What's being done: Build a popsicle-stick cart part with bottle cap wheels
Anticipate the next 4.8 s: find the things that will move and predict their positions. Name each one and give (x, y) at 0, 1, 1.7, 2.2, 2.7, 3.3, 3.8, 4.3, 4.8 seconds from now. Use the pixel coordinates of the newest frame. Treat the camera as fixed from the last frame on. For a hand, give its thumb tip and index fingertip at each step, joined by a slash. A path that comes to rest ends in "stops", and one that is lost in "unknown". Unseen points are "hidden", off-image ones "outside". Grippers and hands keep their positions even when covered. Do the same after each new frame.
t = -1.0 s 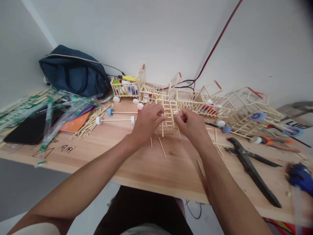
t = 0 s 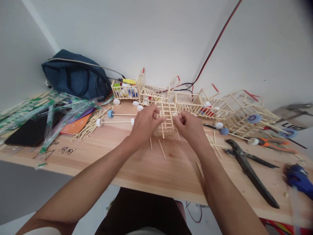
thin wooden stick: (162, 127) (153, 120) (158, 154) (153, 154) (153, 154) (161, 154) (162, 156) (164, 156) (161, 155)
thin wooden stick: (177, 130) (178, 129) (167, 158) (161, 157) (161, 156) (169, 156) (169, 156) (172, 154) (169, 155)
left hand: (164, 119)/(160, 116) (153, 110)/(154, 110) (173, 161)/(171, 154) (164, 158)/(165, 151) (164, 157)/(163, 149) (173, 155)/(172, 153) (173, 152)/(175, 152) (177, 149)/(178, 151) (175, 151)/(174, 149)
right hand: (175, 119)/(180, 124) (178, 119)/(181, 125) (168, 147)/(168, 150) unknown

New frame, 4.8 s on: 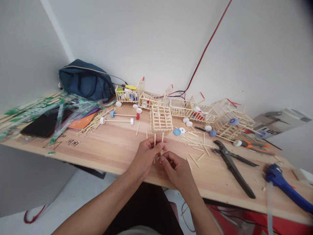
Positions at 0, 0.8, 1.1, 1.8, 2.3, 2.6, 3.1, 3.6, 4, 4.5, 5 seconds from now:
thin wooden stick: (155, 146) (147, 144) (138, 145) (139, 146) (146, 147) (156, 150) (158, 151) (158, 151) (157, 148) (167, 163) (156, 163)
thin wooden stick: (162, 148) (156, 147) (148, 146) (150, 149) (156, 153) (166, 153) (170, 154) (169, 154) (168, 155) (180, 173) (193, 175)
short wooden stick: (194, 161) (194, 161) (194, 161) (194, 162) (192, 158) (195, 158) (189, 156) (186, 154) (178, 155) stops
left hand: (166, 143)/(166, 142) (159, 145)/(157, 145) (148, 140)/(148, 141) (151, 142)/(149, 143) (159, 148)/(158, 148) (166, 157)/(166, 154) (169, 158)/(168, 156) (169, 158)/(169, 157) (174, 157)/(171, 158) (189, 177)/(181, 173) (172, 170)/(171, 175)
right hand: (162, 157)/(160, 164) (162, 153)/(160, 153) (167, 148)/(165, 148) (195, 154)/(193, 154) (195, 157)/(195, 160) (197, 159)/(195, 160) (190, 155)/(188, 157) (188, 156)/(184, 158) (184, 157)/(181, 153) (186, 164)/(182, 166) (194, 166)/(190, 169)

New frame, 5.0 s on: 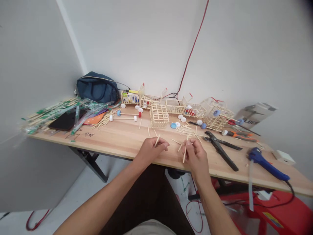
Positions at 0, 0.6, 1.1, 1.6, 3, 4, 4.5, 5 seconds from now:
blue hot glue gun: (264, 162) (264, 162) (265, 159) (296, 157) hidden (227, 173) (226, 167) (226, 171)
thin wooden stick: (157, 141) (154, 139) (156, 134) (157, 133) (209, 174) (171, 153) (167, 149) (174, 153)
thin wooden stick: (186, 149) (161, 149) (164, 147) (162, 143) (214, 185) (180, 154) (175, 151) (182, 155)
left hand: (169, 145)/(169, 149) (166, 137)/(164, 142) (171, 137)/(165, 138) (169, 135)/(169, 137) (234, 185)/(228, 179) (183, 154)/(180, 157) (178, 152)/(176, 153) (183, 155)/(183, 159)
right hand: (185, 142)/(183, 146) (207, 148)/(204, 145) (266, 166)/(267, 158) (281, 159)/(279, 164) unknown

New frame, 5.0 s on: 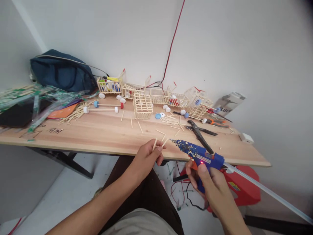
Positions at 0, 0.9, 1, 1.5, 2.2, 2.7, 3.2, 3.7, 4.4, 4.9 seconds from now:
blue hot glue gun: (202, 157) (207, 159) (206, 159) (206, 159) (206, 159) (207, 160) (211, 161) (215, 162) (212, 162) (212, 162)
thin wooden stick: (155, 144) (159, 147) (160, 147) (160, 147) (160, 147) (161, 148) stops
thin wooden stick: (163, 146) (168, 148) (168, 148) (168, 148) (168, 148) (169, 149) (172, 148) stops
left hand: (163, 146)/(164, 149) (170, 150)/(170, 151) (170, 150)/(170, 151) (170, 150)/(169, 151) (171, 150)/(170, 152) (173, 150)/(171, 152) (175, 151)/(173, 153) stops
right hand: (197, 164)/(188, 170) (201, 165)/(193, 174) (200, 165)/(193, 173) (199, 165)/(193, 174) (199, 166)/(198, 180) (200, 167)/(201, 183) unknown

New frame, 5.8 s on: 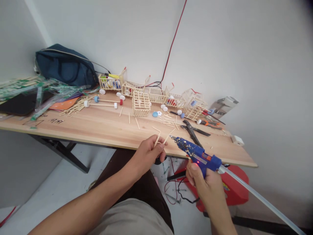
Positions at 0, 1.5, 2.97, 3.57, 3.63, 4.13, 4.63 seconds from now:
blue hot glue gun: (199, 157) (199, 157) (225, 139) (220, 141) (219, 140) (219, 142) (214, 141)
thin wooden stick: (156, 142) (154, 141) (146, 134) (141, 133) (140, 134) (130, 128) (129, 127)
thin wooden stick: (164, 142) (162, 145) (153, 141) (150, 140) (149, 140) (142, 132) (144, 130)
left hand: (167, 143)/(166, 146) (165, 143)/(165, 147) (156, 136)/(157, 140) (153, 136)/(152, 141) (153, 136)/(153, 141) (143, 129)/(146, 133) (144, 126)/(147, 129)
right hand: (190, 163)/(193, 180) (189, 164)/(192, 179) (214, 143)/(217, 142) (218, 144)/(220, 143) (218, 145)/(220, 143) (220, 148)/(225, 146) (169, 134)/(165, 134)

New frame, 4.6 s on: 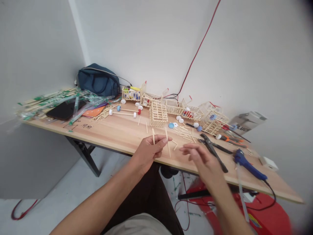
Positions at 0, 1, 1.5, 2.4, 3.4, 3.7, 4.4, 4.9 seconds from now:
thin wooden stick: (154, 137) (141, 125) (135, 120) (154, 131) (155, 132) stops
thin wooden stick: (168, 142) (161, 136) (165, 143) (175, 147) stops
stick axle with two white bottle cap wheels: (123, 114) (135, 125) (142, 131) (161, 144) stops
right hand: (193, 148)/(187, 147) (162, 141)/(161, 146) (168, 148)/(167, 154) (180, 153)/(180, 160) stops

